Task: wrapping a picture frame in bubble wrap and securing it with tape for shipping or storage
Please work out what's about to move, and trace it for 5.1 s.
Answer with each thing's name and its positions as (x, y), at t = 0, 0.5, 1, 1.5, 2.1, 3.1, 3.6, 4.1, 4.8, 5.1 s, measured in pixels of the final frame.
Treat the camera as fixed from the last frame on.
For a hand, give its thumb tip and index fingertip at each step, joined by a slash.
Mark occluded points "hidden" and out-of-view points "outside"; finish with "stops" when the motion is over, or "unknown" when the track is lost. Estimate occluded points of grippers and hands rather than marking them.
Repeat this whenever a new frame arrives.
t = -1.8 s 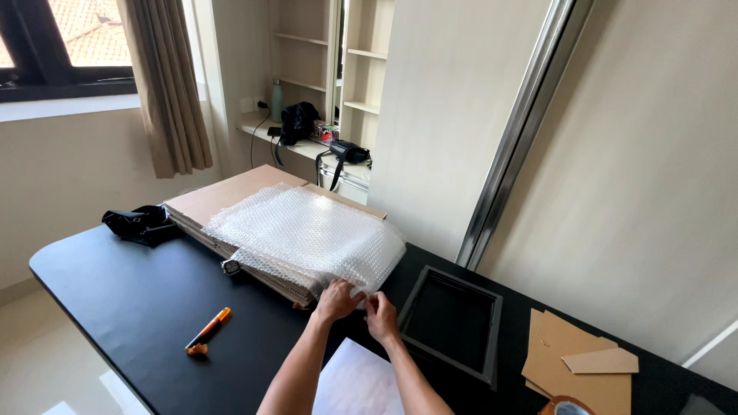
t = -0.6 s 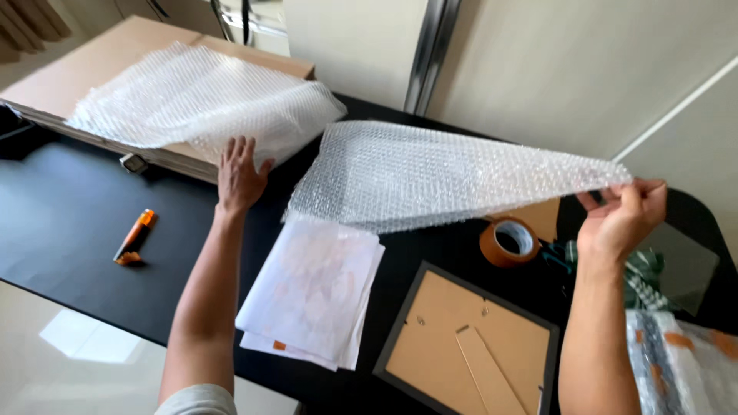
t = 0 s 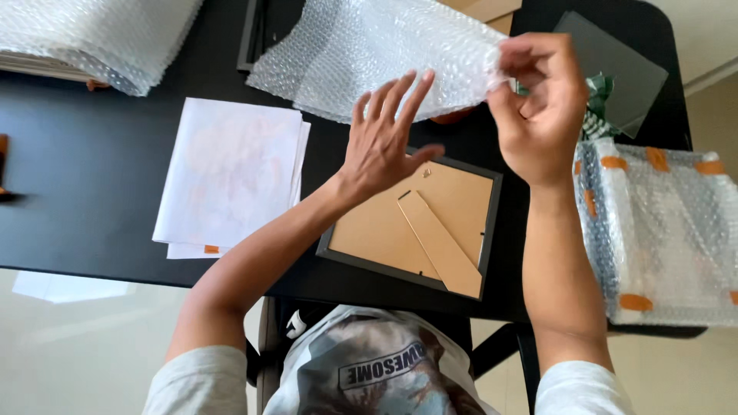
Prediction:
long clear bubble wrap sheet: (386, 58) (474, 76) (352, 57) (350, 108) (349, 115) (382, 65) (406, 30) (428, 68) (413, 112) (413, 129)
left hand: (444, 149)/(427, 78) (379, 36)/(358, 26) outside (290, 115)/(250, 116) (294, 152)/(281, 124) unknown
right hand: (498, 77)/(507, 49) (494, 206)/(508, 184) (441, 101)/(500, 33) (415, 108)/(417, 112) (425, 156)/(444, 138) unknown

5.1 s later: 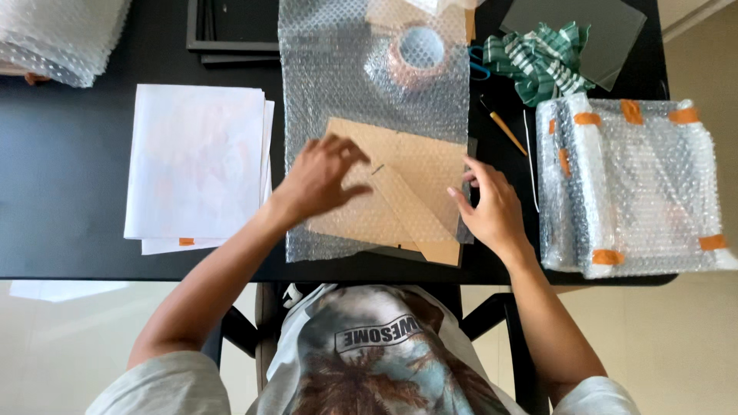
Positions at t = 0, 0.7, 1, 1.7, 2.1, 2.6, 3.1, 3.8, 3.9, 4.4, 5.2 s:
long clear bubble wrap sheet: (376, 98) (384, 139) (380, 165) (373, 169) (317, 203) (291, 156) (349, 24) stops
black picture frame with robot print: (390, 188) (391, 193) (391, 205) (405, 371) (450, 293) (388, 160) (392, 146) (337, 139) (332, 151) (349, 154) (365, 176)
left hand: (368, 193)/(367, 162) (366, 191)/(361, 200) (357, 217)/(356, 222) (333, 234)/(336, 224) (333, 259)/(336, 253) (334, 267)/(321, 275) (338, 268)/(333, 259) (273, 124)/(311, 126) (251, 128)/(284, 132) (276, 107)/(305, 134) (295, 141)/(299, 153)
right hand: (452, 191)/(464, 160) (388, 278)/(391, 255) (367, 286)/(386, 257) (439, 396)/(438, 399) (522, 333)/(569, 317) (445, 165)/(451, 153) (446, 150)/(456, 137) (261, 215)/(270, 168) (316, 222)/(325, 176) (455, 124)/(483, 100) (440, 141)/(431, 140)

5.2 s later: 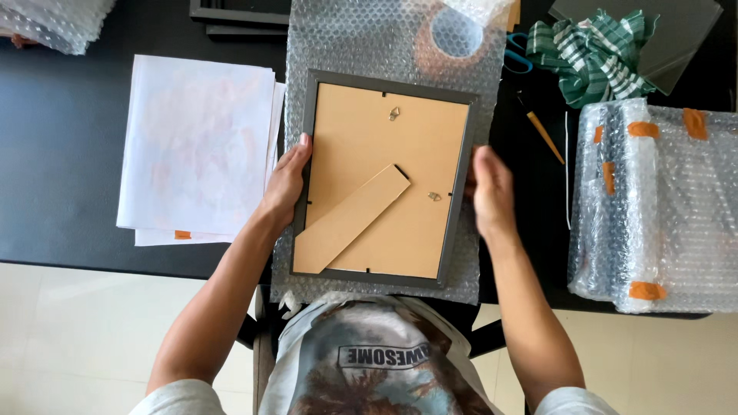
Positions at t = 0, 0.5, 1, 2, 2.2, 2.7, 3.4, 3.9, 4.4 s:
long clear bubble wrap sheet: (386, 52) (393, 46) (376, 275) stops
black picture frame with robot print: (382, 181) (371, 193) (369, 182) (385, 137) (386, 144) (384, 151) (381, 164) stops
roll of orange-brown packing tape: (452, 39) (453, 39) (601, 4) (583, 49) stops
left hand: (307, 137)/(311, 148) (305, 136)/(308, 141) (301, 130)/(299, 139) (315, 100)/(322, 104) (311, 106)/(295, 129) (316, 114)/(310, 119) (333, 195)/(327, 169) (241, 325)/(219, 282) (207, 335)/(217, 273)
right hand: (469, 150)/(459, 146) (470, 79)/(477, 68) (577, 52)/(594, 43) (459, 131)/(470, 115) (457, 134)/(463, 115) (451, 135)/(460, 131) (441, 196)/(447, 175) (507, 337)/(531, 299) (519, 334)/(525, 294)

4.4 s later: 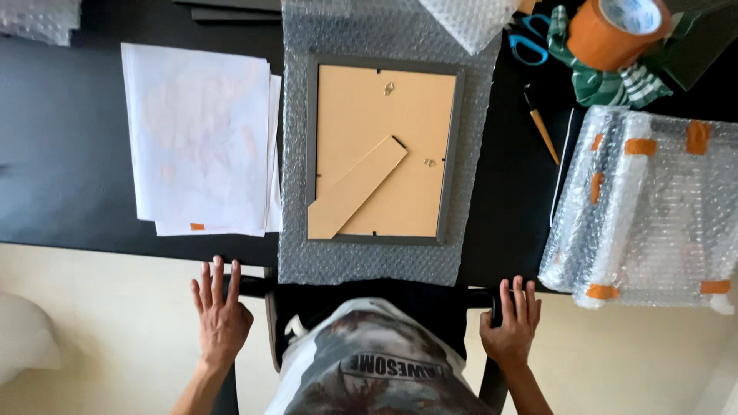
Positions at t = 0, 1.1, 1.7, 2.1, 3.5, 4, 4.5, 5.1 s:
long clear bubble wrap sheet: (386, 40) (386, 40) (386, 40) (375, 245) (382, 162) stops
black picture frame with robot print: (384, 151) (384, 151) (384, 151) (384, 151) (384, 151) (377, 165) (380, 168) (380, 186)
left hand: (231, 309)/(235, 263) (260, 260)/(263, 258) (300, 277)/(308, 268) (300, 285)/(304, 284) (359, 236)/(349, 234) (359, 239)/(352, 237) (360, 242)/(353, 236) (358, 234)/(353, 232)
right hand: (494, 312)/(504, 283) (468, 276)/(476, 261) (428, 287)/(434, 276) (434, 291)/(434, 288) (443, 217)/(448, 212) (412, 86)/(413, 78) (420, 89)/(420, 82) (398, 178)/(400, 166)

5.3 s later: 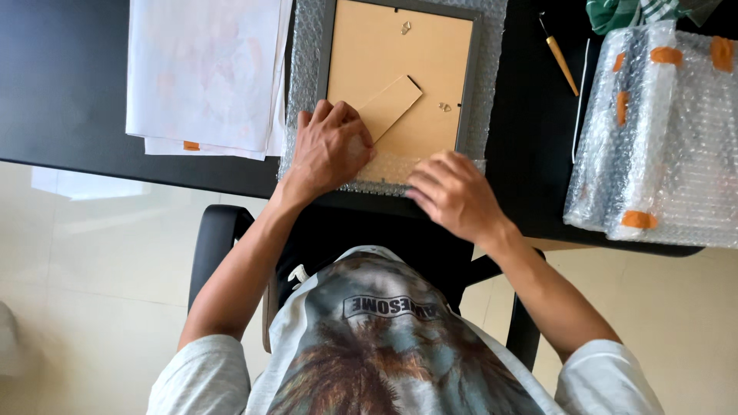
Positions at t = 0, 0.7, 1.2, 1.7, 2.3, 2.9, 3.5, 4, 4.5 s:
left hand: (368, 153)/(362, 148) (322, 194)/(321, 162) (318, 191)/(323, 153) (323, 193)/(325, 147) (322, 180)/(313, 144) (305, 161)/(288, 161) (297, 157)/(284, 145) (291, 187)/(312, 148) (313, 173)/(316, 160)
right hand: (406, 189)/(408, 176) (395, 206)/(400, 171) (403, 196)/(388, 171) (402, 195)/(389, 169) (436, 201)/(435, 173) (471, 174)/(487, 165) (485, 171)/(497, 164) (495, 197)/(486, 165) (504, 169)/(498, 173)

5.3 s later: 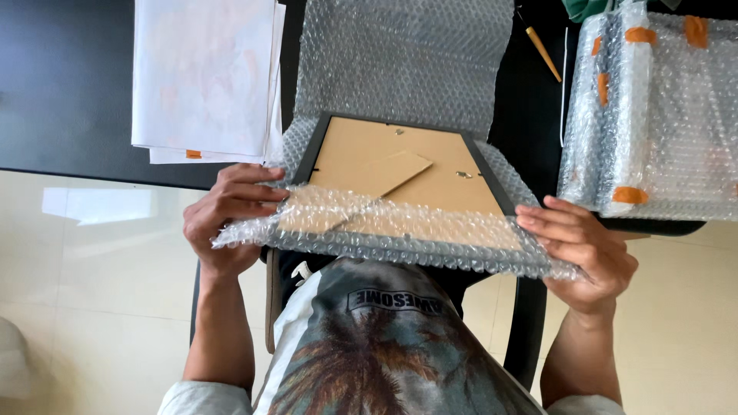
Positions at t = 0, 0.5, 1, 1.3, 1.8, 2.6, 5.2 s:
long clear bubble wrap sheet: (398, 110) (401, 126) (416, 68) (413, 76) (408, 89) (403, 94) (396, 110)
black picture frame with robot print: (394, 179) (406, 195) (420, 68) (415, 81) (404, 117) (402, 124) (397, 135)
left hand: (263, 249)/(273, 214) (274, 193)/(263, 170) outside outside (340, 21)/(320, 39) (337, 38)/(323, 55) (308, 84)/(310, 84)
right hand: (523, 252)/(541, 249) (570, 229)/(597, 217) outside (521, 20)/(521, 16) (494, 58)/(494, 64) (482, 61)/(486, 70) (500, 101)/(512, 95)

